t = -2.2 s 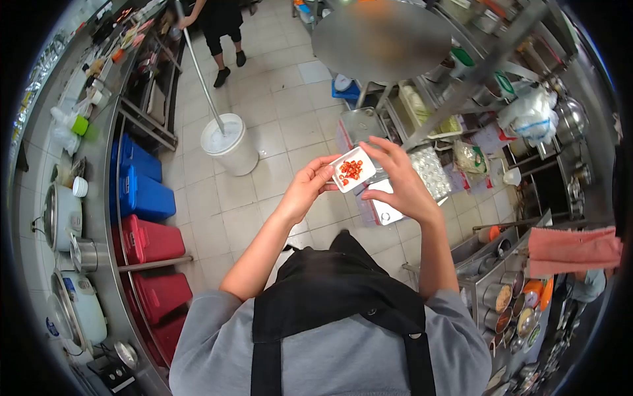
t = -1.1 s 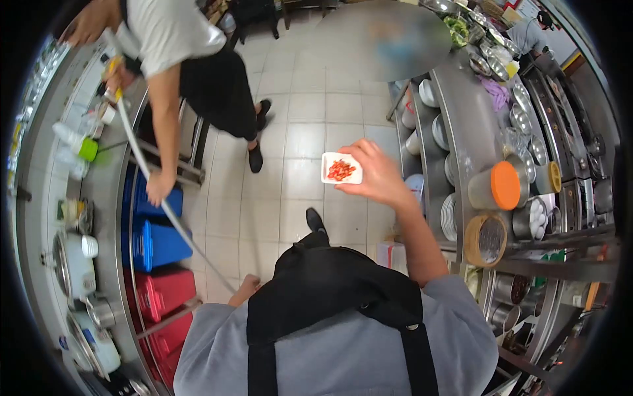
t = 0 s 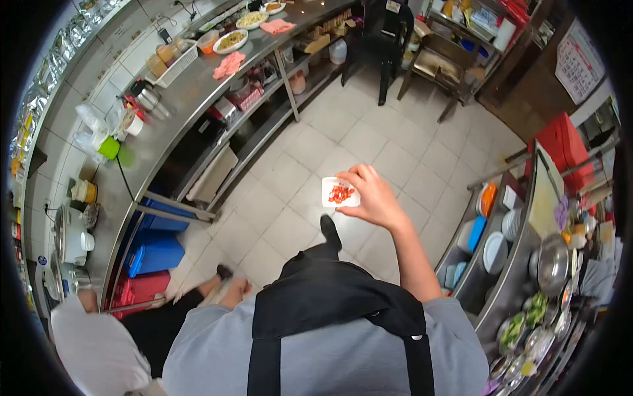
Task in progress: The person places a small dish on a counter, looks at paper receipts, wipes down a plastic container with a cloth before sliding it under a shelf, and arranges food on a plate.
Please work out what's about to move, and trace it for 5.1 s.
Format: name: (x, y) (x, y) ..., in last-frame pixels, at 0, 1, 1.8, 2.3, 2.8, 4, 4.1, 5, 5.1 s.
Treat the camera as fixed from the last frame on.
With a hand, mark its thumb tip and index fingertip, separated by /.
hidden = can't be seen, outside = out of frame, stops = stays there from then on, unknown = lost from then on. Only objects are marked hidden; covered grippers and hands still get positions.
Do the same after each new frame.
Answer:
small white dish of chopped chili: (340, 192) outside outside outside outside hidden hidden hidden hidden
left hand: (246, 273)/(248, 274) (292, 142)/(292, 146) (310, 16)/(308, 21) (309, 3)/(304, 5) (283, 28)/(275, 26) (301, 19)/(294, 18) (298, 14)/(291, 13) outside outside
right hand: (344, 209)/(343, 178) (346, 11)/outside outside outside (299, 2)/(302, 3) outside outside outside outside

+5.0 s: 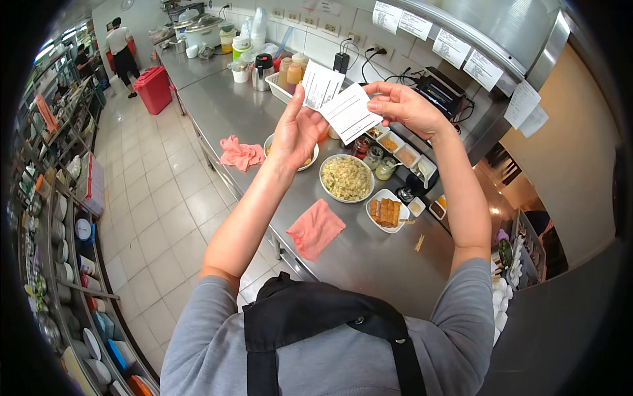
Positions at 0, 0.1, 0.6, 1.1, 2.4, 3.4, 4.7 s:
two-part white printed receipt: (338, 102) (335, 100) (404, 139) (450, 269) hidden hidden hidden
left hand: (297, 88)/(319, 87) (301, 92)/(310, 86) (380, 138)/(379, 129) (442, 268)/(448, 252) outside unknown
right hand: (370, 105)/(361, 97) (368, 108)/(359, 102) (431, 149)/(431, 143) (448, 274)/(452, 267) outside unknown

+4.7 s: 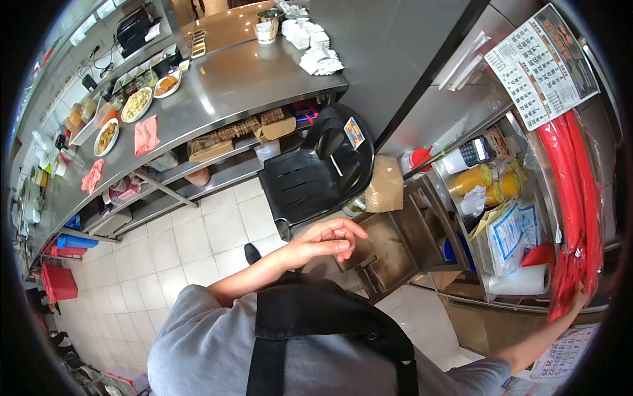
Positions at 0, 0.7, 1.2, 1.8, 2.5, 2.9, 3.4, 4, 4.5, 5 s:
red tote bag: (571, 277) (342, 207) (125, 160) (151, 76) (117, 94) (108, 104) (92, 106) (138, 109) (213, 86) (579, 254)
left hand: (351, 243)/(366, 237) (221, 217)/(232, 200) (136, 161)/(143, 155) (143, 100)/(149, 99) (129, 112)/(120, 116) (112, 132)/(107, 133) (114, 127)/(111, 126) (147, 130)/(150, 128) (213, 117)/(211, 96) (332, 204)/(337, 169)
right hand: (582, 282)/(581, 277) (320, 219)/(321, 221) (158, 162)/(163, 143) (185, 71)/(184, 69) (147, 83)/(144, 81) (139, 88)/(135, 80) (116, 131)/(102, 117) (180, 102)/(181, 93) (246, 119)/(260, 112) (584, 295)/(592, 288)

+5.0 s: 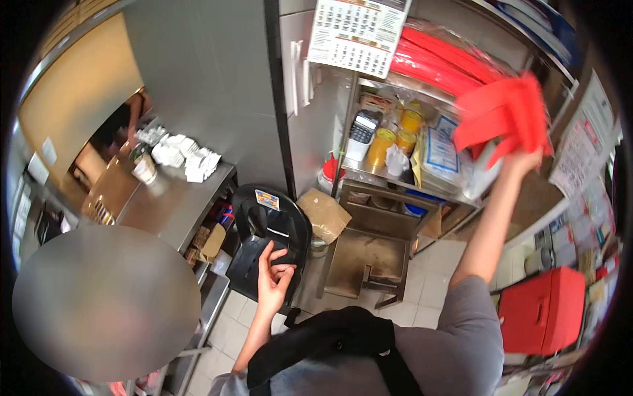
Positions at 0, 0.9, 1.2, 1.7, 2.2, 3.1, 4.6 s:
red tote bag: (500, 115) (471, 59) (458, 59) hidden hidden hidden hidden
folded pink cloth: (125, 322) (125, 322) (125, 322) (125, 322) (125, 322) (116, 355) (107, 363)
crumpled pink cloth: (115, 382) (115, 382) (115, 382) (115, 382) (115, 382) (115, 382) (98, 377)
left hand: (291, 270)/(272, 244) (263, 313)/(259, 304) (241, 321)/(239, 312) outside outside (116, 369)/(109, 366) (112, 369)/(109, 367)
right hand: (536, 130)/(537, 117) (465, 64)/(468, 62) (428, 106)/(435, 102) (204, 334)/(200, 329) (140, 349)/(137, 346) (119, 355)/(118, 354) (104, 305)/(104, 301)

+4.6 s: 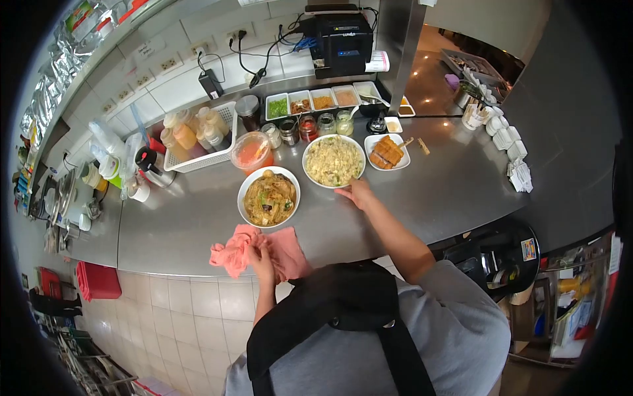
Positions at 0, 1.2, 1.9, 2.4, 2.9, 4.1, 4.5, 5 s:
white bowl of fried noodles: (269, 197) (343, 212) (402, 194) stops
white order ticket: outside outside outside outside (375, 155) (347, 215) stops
wooden clothespin: (423, 146) (423, 146) (423, 146) (427, 149) (449, 180) (343, 225) (360, 220) (361, 224)
left hand: (263, 244)/(256, 235) (321, 234)/(323, 227) (352, 187)/(351, 181) outside (367, 175)/(367, 157) (343, 234)/(341, 219) stops
right hand: (348, 179)/(347, 174) (381, 221)/(370, 225) (441, 200)/(440, 202) (424, 158)/(425, 148) (451, 183)/(445, 172) (346, 229)/(349, 225) (363, 224)/(366, 221) (363, 226)/(368, 224)

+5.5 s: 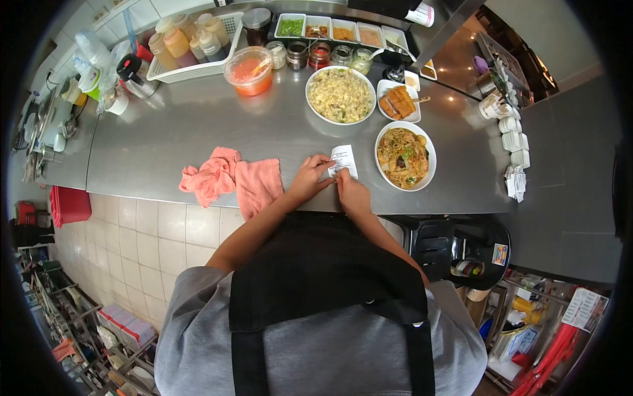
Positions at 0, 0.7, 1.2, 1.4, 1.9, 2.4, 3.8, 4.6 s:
crumpled pink cloth: (210, 175) (210, 175) (210, 175) (210, 175) (210, 175) (210, 175) (210, 175) (119, 173)
white order ticket: (343, 160) (342, 163) (331, 139) (392, 18) outside outside hidden hidden
wooden clothespin: (337, 173) (355, 171) (355, 176) (355, 179) (355, 179) (355, 179) (355, 179) hidden
left hand: (331, 180)/(336, 163) (331, 182)/(336, 163) (316, 157)/(316, 139) (312, 142)/(305, 119) (300, 272)/(320, 265) (233, 240)/(236, 229) (290, 351)/(291, 348) (199, 308)/(200, 306)
right hand: (338, 178)/(343, 177) (353, 177)/(358, 175) (346, 149)/(350, 135) (417, 31)/(420, 22) unknown

